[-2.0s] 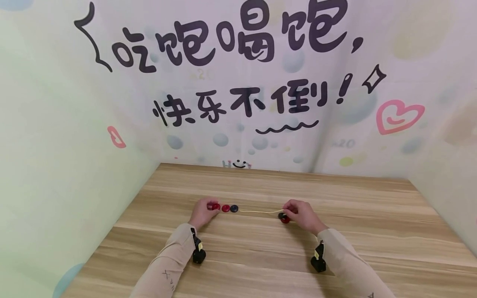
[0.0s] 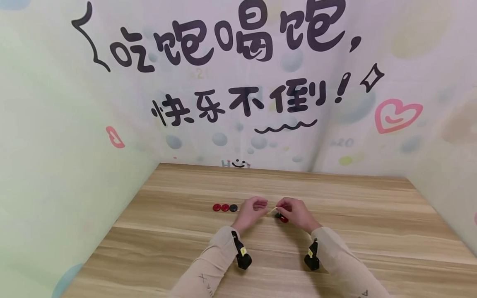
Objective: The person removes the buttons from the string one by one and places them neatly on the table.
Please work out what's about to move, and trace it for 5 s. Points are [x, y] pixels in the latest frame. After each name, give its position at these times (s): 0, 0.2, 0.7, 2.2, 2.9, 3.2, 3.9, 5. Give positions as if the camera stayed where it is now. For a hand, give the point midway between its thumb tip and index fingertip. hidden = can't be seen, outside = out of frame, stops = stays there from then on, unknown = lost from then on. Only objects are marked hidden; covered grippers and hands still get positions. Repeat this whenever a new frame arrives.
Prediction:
yellow string: [271, 211] [274, 208] [274, 208] [270, 218] [271, 219] [270, 219] [268, 222] [266, 220]

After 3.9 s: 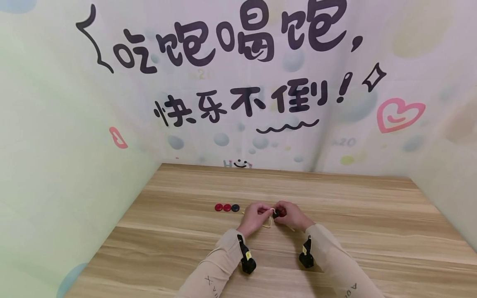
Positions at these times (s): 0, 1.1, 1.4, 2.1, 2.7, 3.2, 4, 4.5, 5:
right hand: [273, 215] [275, 214] [278, 214] [277, 214] [278, 213] [280, 208] [276, 210] [275, 213] [277, 209]

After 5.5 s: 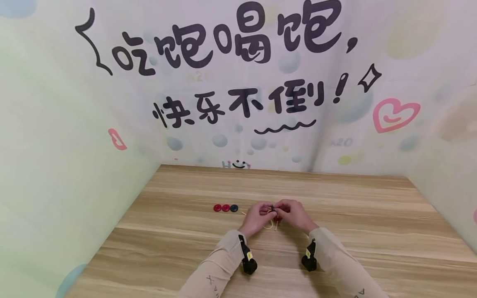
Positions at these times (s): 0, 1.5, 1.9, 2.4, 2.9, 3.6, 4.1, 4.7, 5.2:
yellow string: [271, 223] [262, 206] [265, 213] [265, 213] [265, 213] [265, 213] [265, 214] [278, 209] [276, 211]
black button: [272, 209] [234, 202] [225, 202] [212, 203] [209, 205] stops
red button: [278, 218] [287, 218] [288, 218] [288, 218] [288, 218] [288, 218] [287, 218] [283, 220] [282, 220]
left hand: [274, 208] [235, 203] [227, 202] [213, 203] [212, 206] [211, 204] [230, 199] [273, 208] [277, 213]
right hand: [273, 210] [286, 210] [289, 210] [290, 210] [290, 211] [289, 210] [287, 211] [280, 209] [277, 210]

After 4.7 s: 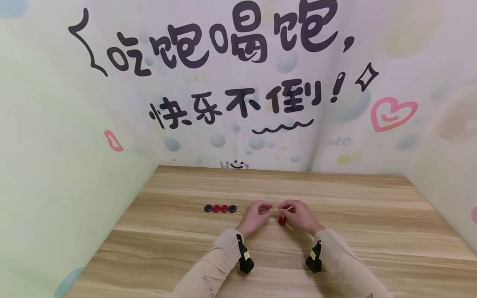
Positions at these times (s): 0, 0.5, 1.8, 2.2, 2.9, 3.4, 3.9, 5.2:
yellow string: [276, 209] [274, 211] [274, 211] [273, 212] [268, 216] [271, 208] [269, 212] [263, 228]
red button: [282, 220] [280, 220] [278, 217] [273, 217] [272, 213] [270, 214] [270, 218] [272, 213]
left hand: [271, 208] [276, 214] [272, 212] [271, 212] [270, 208] [269, 208] [269, 212] [265, 216]

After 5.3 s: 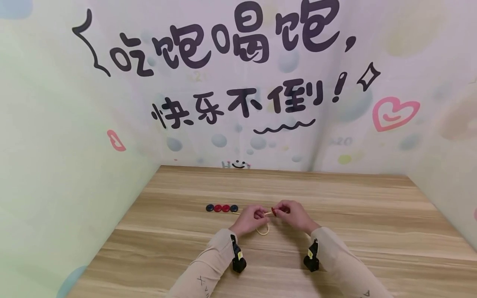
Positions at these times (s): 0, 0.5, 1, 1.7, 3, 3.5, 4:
yellow string: [266, 228] [267, 228] [266, 226] [267, 212] [273, 221] [282, 220] [282, 220]
red button: [274, 212] [271, 210] [264, 210] [247, 209] [225, 210] [208, 205] [200, 206]
left hand: [268, 215] [273, 209] [266, 210] [248, 209] [227, 213] [210, 205] [202, 205]
right hand: [273, 211] [272, 211] [276, 212] [289, 216] [314, 218] [321, 216] [321, 215]

